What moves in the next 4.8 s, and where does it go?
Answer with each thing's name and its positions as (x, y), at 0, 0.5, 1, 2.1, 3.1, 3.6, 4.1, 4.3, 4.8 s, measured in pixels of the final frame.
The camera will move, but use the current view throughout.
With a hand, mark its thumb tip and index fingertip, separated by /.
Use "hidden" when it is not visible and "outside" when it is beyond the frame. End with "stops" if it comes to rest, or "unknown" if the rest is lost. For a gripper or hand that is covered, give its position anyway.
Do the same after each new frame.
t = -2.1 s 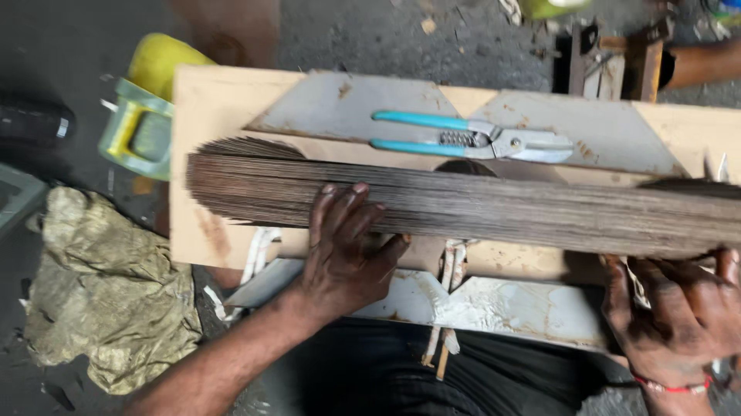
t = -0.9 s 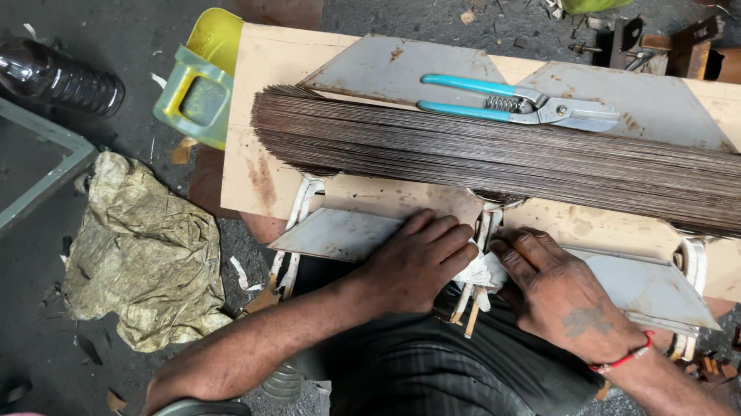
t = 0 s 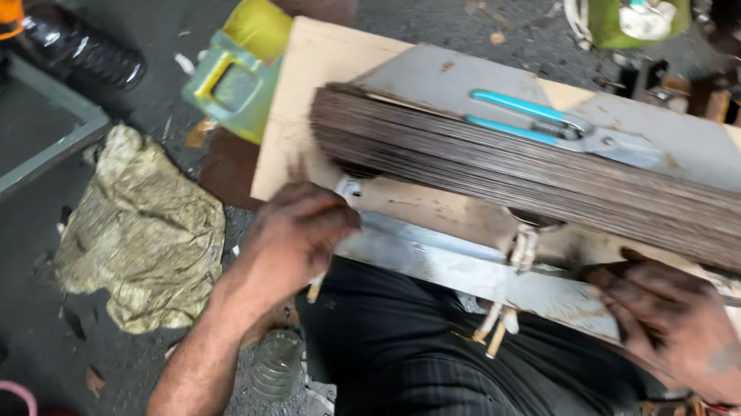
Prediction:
long notched grey steel lamination: (498, 281) (467, 241) (436, 191) (447, 192) (530, 227) (518, 226) (517, 227) (525, 226) (531, 231)
left hand: (336, 238)/(357, 228) (354, 214)/(339, 196) (350, 215)/(314, 149) (352, 203)/(318, 146) (281, 159)/(288, 163) (316, 169)/(298, 157) (318, 167)/(293, 150) (352, 196)/(345, 198) (380, 202)/(370, 198)
right hand: (617, 315)/(600, 281) (474, 251)/(466, 230) (434, 202)/(434, 172) (384, 178)/(372, 153) (600, 262)/(640, 266) (568, 259)/(608, 265) (582, 265)/(603, 259) (657, 284)/(660, 268) (663, 285)/(660, 275)

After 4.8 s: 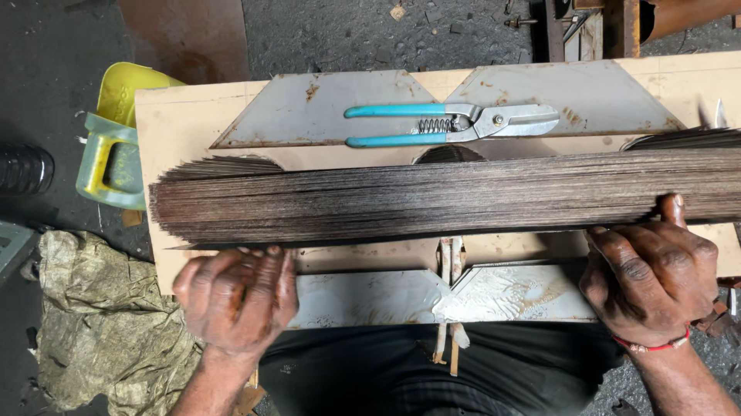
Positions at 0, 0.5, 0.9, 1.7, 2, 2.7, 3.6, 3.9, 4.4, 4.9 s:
long notched grey steel lamination: (452, 303) (452, 303) (452, 303) (452, 303) (452, 303) (447, 294) (473, 295) (482, 256) (502, 238) (528, 234)
left hand: (290, 255)/(277, 255) (323, 245)/(309, 249) (280, 252)/(268, 251) (266, 228)/(244, 235) (335, 293)/(315, 268) (406, 317)/(414, 264) (429, 313)/(488, 269) (570, 269)/(617, 237) (691, 254)/(709, 221) (730, 259)/(733, 223)
right hand: (604, 241)/(596, 234) (609, 252)/(604, 234) (590, 259)/(611, 225) (591, 258)/(636, 227) (518, 330)/(526, 279) (486, 319)/(455, 272) (653, 284)/(661, 276) (676, 238)/(739, 227) (677, 235)/(693, 234) (683, 231)/(704, 224)

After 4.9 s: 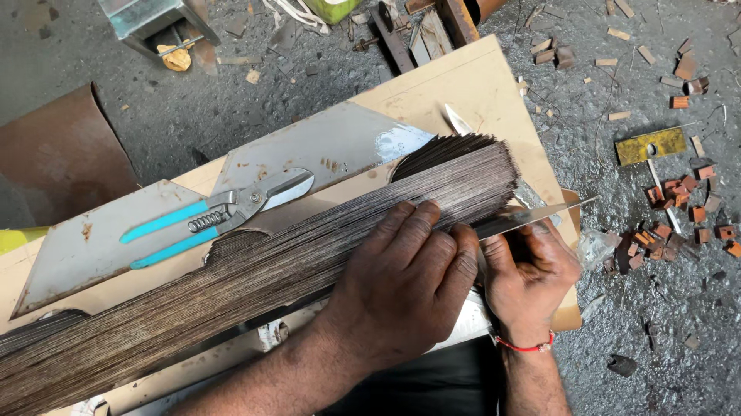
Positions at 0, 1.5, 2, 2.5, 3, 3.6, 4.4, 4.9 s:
long notched grey steel lamination: (318, 295) (280, 299) (273, 301) (276, 301) (278, 300) hidden hidden hidden
long notched grey steel lamination: (301, 372) (301, 372) (301, 372) (301, 372) (301, 372) (301, 372) (305, 377) (285, 323)
left hand: (466, 271)/(462, 232) (230, 329)/(219, 326) (218, 327)/(208, 328) (210, 361)/(207, 346) (219, 335)/(215, 346) (253, 378)/(235, 354) (291, 409)/(292, 361) outside
right hand: (488, 223)/(502, 211) (478, 234)/(475, 223) (480, 232)/(476, 222) (463, 246)/(457, 234) (447, 250)/(444, 242) (361, 355)/(348, 320) (354, 393)/(301, 358) (417, 276)/(387, 255)

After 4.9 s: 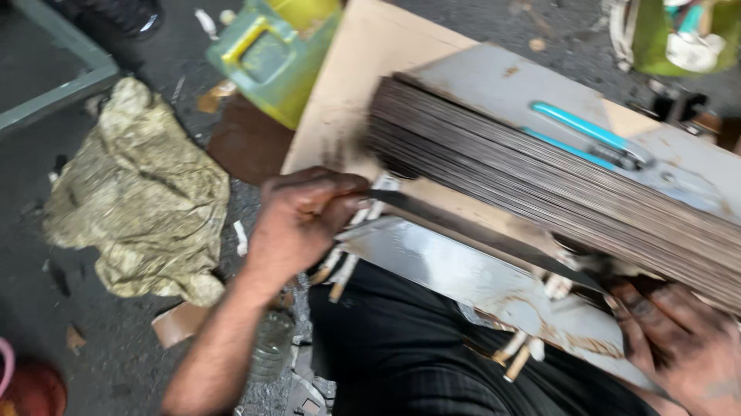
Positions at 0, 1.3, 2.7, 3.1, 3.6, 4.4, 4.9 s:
long notched grey steel lamination: (591, 283) (497, 192) (569, 252) (561, 258) (574, 251) (569, 253) (578, 257)
left hand: (360, 204)/(364, 187) (390, 221)/(369, 156) (344, 160)/(333, 147) (343, 165)/(326, 157) (405, 192)/(403, 188) (438, 205)/(427, 202) (403, 204)/(412, 196)
right hand: (627, 329)/(624, 295) (433, 183)/(430, 160) (627, 304)/(674, 306) (596, 301)/(649, 307) (683, 331)/(694, 312) (688, 335)/(691, 325) (722, 358)/(731, 340)

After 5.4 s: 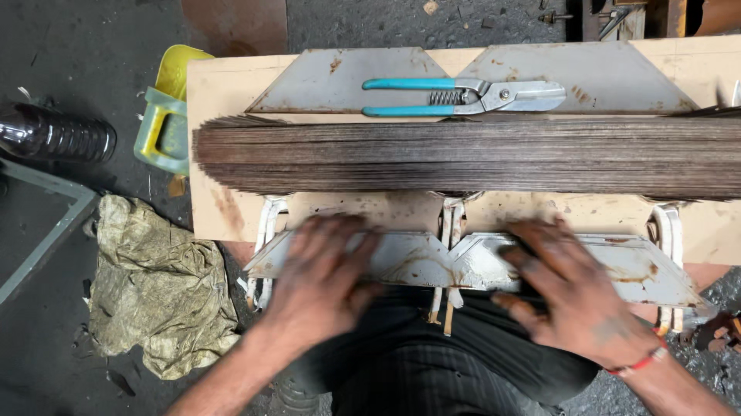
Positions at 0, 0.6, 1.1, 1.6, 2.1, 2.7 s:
long notched grey steel lamination: (449, 268) (452, 278) (451, 296) (449, 299) (456, 270) (454, 253)
left hand: (374, 288)/(371, 235) (378, 295)/(384, 234) (422, 322)/(443, 269) (431, 307)/(416, 323) (411, 273)/(425, 249) (385, 261)/(390, 220)
right hand: (511, 291)/(518, 251) (510, 303)/(491, 247) (503, 327)/(470, 271) (472, 324)/(480, 274) (523, 291)/(534, 254) (646, 270)/(646, 266)

